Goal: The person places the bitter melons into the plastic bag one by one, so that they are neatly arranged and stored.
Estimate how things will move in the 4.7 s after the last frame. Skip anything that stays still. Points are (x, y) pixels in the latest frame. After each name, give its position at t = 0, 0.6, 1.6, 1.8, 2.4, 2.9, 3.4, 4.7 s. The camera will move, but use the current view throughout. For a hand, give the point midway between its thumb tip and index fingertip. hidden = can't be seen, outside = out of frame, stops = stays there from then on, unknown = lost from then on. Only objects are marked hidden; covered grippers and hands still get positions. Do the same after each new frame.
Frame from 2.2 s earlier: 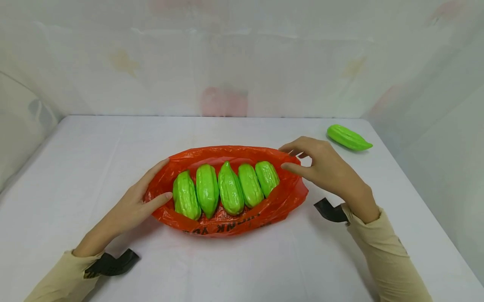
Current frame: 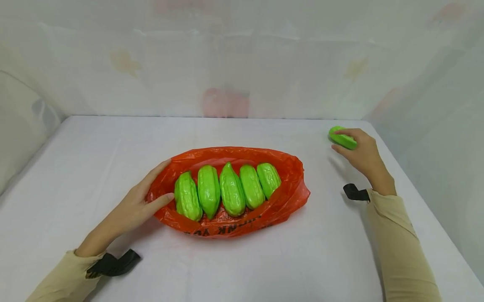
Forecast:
green bitter melon: (346, 138) (347, 137) (346, 137) (344, 136) (329, 133) (320, 134) (313, 135) (277, 149)
right hand: (332, 140) (340, 135) (339, 138) (337, 138) (321, 134) (313, 135) (306, 137) (270, 153)

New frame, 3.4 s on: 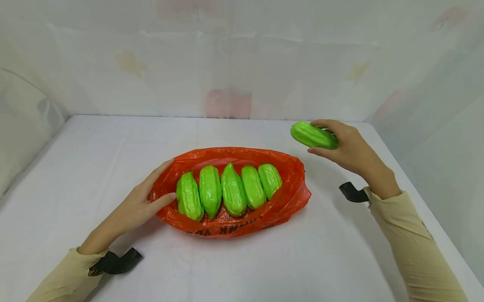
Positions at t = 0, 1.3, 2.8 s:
green bitter melon: (315, 136) (279, 149) (235, 193)
right hand: (308, 138) (271, 154) (229, 195)

